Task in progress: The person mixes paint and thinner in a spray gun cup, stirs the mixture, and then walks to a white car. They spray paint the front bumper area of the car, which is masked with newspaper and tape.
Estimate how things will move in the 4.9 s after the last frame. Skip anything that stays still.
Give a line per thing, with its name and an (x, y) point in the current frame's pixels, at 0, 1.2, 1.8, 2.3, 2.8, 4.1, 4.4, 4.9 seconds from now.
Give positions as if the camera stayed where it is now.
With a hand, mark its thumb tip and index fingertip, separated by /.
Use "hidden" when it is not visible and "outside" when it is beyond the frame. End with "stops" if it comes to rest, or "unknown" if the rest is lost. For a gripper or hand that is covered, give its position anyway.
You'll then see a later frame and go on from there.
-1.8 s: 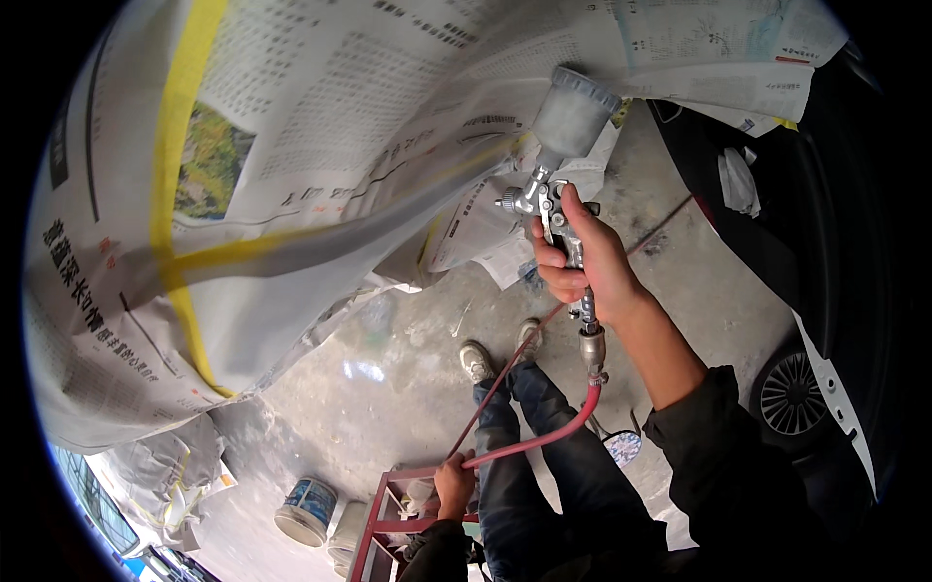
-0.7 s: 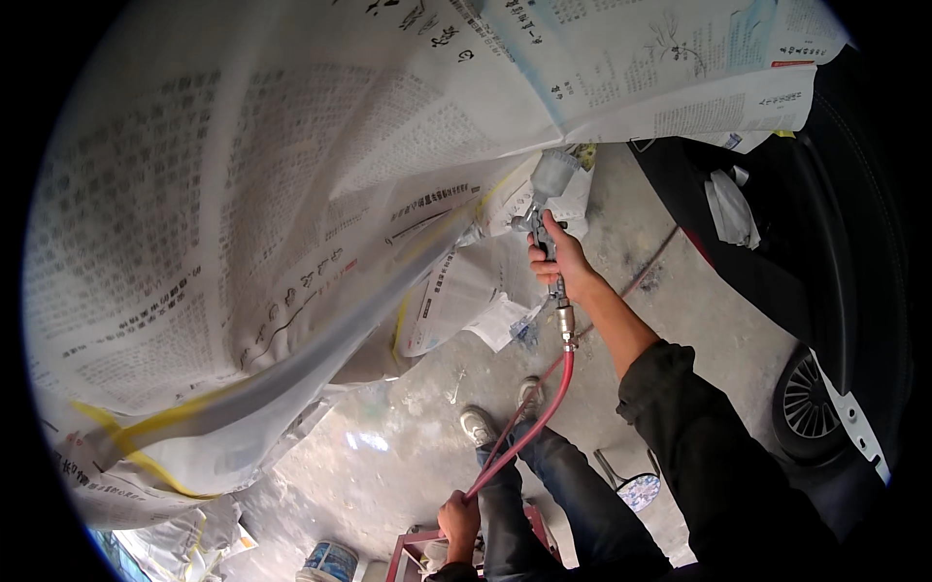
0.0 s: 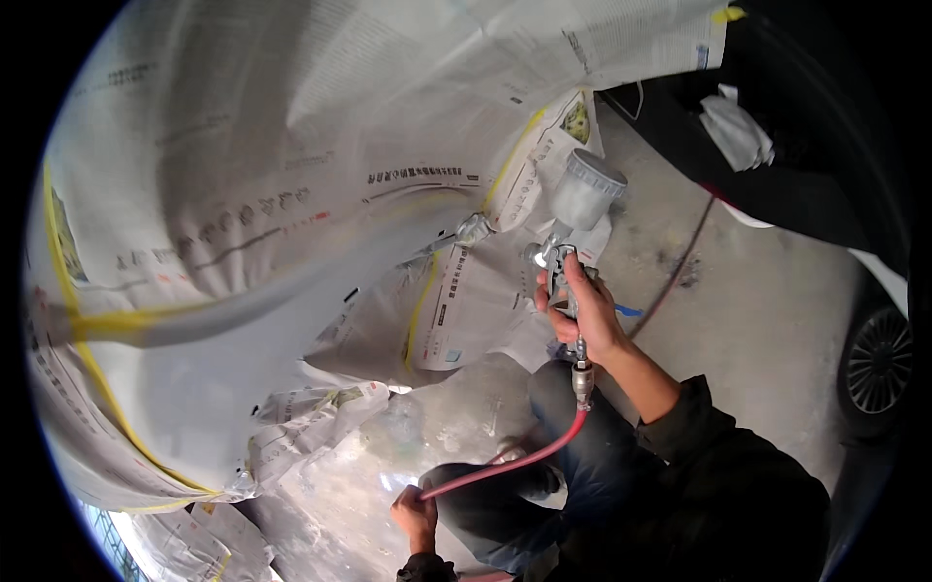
silver paint spray gun with cup: (561, 250) (520, 248) (499, 288) (493, 292) (374, 413) (335, 434) (285, 489) (349, 405)
red air hose: (517, 464) (510, 434) (509, 443) (507, 451) (490, 484) (470, 497) (453, 504) (462, 498)
left hand: (428, 483)/(422, 501) (429, 478)/(433, 498) (426, 472)/(430, 492) (428, 468)/(428, 485) (420, 488)/(424, 506) (417, 489)/(420, 507) (411, 494)/(416, 511) (409, 480)/(411, 498)
right hand: (575, 254)/(543, 285) (530, 253)/(509, 281) (505, 301)/(497, 327) (500, 307)/(499, 327) (386, 433)/(404, 431) (342, 460)/(373, 446) (294, 513)/(326, 489) (356, 428)/(378, 421)

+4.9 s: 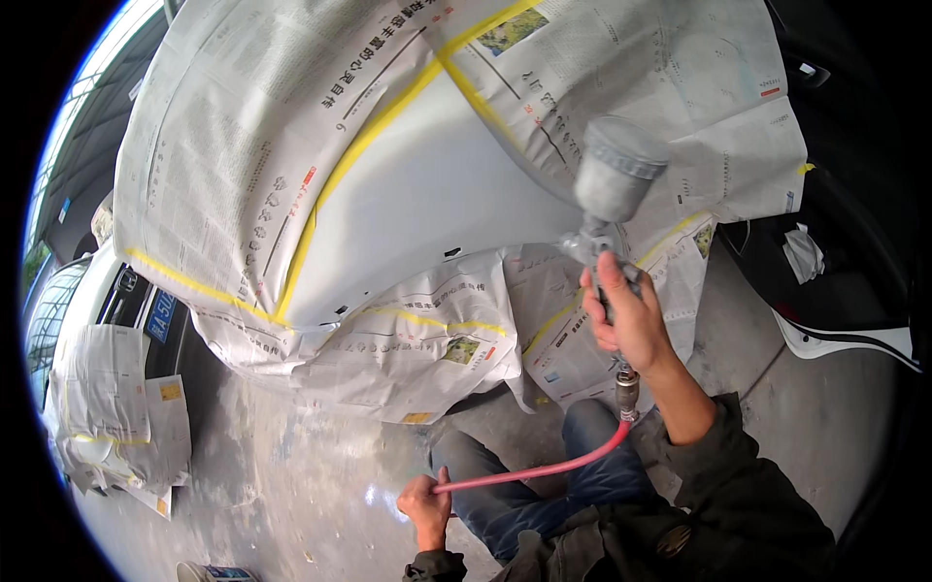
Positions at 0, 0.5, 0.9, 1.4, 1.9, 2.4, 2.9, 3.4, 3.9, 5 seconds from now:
silver paint spray gun with cup: (599, 244) (612, 229) (594, 209) (449, 219) (510, 138) (621, 195) (499, 149) (442, 205) (494, 157) (680, 343)
red air hose: (542, 470) (545, 472) (544, 466) (530, 468) (540, 457) (557, 465) (539, 450) (534, 459) (528, 462) (555, 508)
left hand: (444, 473)/(434, 492) (439, 471)/(430, 490) (446, 475)/(435, 495) (442, 474)/(433, 494) (448, 465)/(437, 485) (445, 474)/(435, 494) (445, 475)/(436, 496) (450, 477)/(440, 497) (441, 476)/(431, 497) (466, 493)/(451, 510)
right hand: (604, 253)/(586, 289) (628, 234)/(591, 271) (605, 214)/(583, 260) (459, 221)/(465, 277) (531, 120)/(511, 193) (654, 189)/(607, 232) (511, 137)/(506, 205) (447, 198)/(483, 266) (510, 144)/(497, 215) (699, 346)/(664, 354)

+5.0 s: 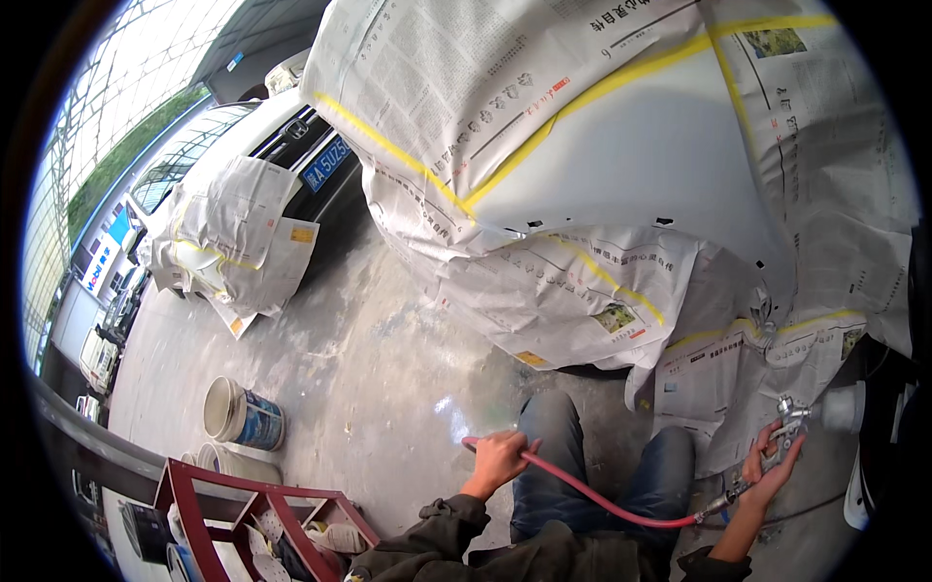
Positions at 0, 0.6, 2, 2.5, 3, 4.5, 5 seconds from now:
silver paint spray gun with cup: (794, 422) (768, 467) (769, 385) (826, 311) (826, 202) (208, 139) (187, 162)
red air hose: (604, 503) (629, 509) (644, 472) (628, 524) outside (157, 337) (158, 262)
left hand: (540, 444)/(516, 451) (559, 442)/(540, 444) (569, 426)/(554, 431) (510, 494)/(486, 503) (446, 567)/(421, 578) (189, 382)/(187, 399) (167, 331)/(163, 347)
right hand: (804, 436)/(777, 424) (771, 478)/(739, 479) (775, 395)/(749, 387) (831, 308)/(794, 329) (832, 192)/(801, 241) (210, 126)/(201, 162) (191, 153)/(184, 173)

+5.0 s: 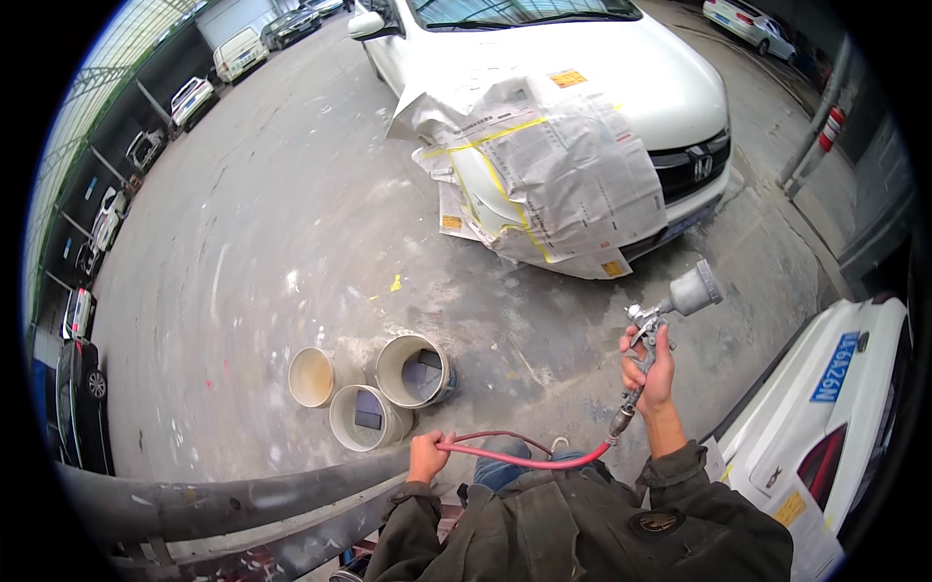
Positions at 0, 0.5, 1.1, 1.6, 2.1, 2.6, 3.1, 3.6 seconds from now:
silver paint spray gun with cup: (650, 320) (563, 174) (522, 109) (417, 190) (414, 241) (447, 238) (448, 229) (444, 236)
red air hose: (527, 463) (455, 301) (422, 188) (360, 204) (376, 242) (419, 257) stops
left hand: (455, 436)/(440, 447) (408, 307)/(397, 318) (402, 211)/(391, 217) (367, 211)/(364, 210) (384, 235)/(379, 229) (435, 238)/(434, 235) (449, 234)/(445, 230) (444, 233)/(442, 230)
right hand: (669, 327)/(633, 333) (580, 178)/(549, 182) (528, 114)/(509, 115) (409, 187)/(409, 191) (408, 236)/(411, 237) (438, 240)/(439, 244) (437, 231)/(443, 233) (434, 238)/(436, 242)

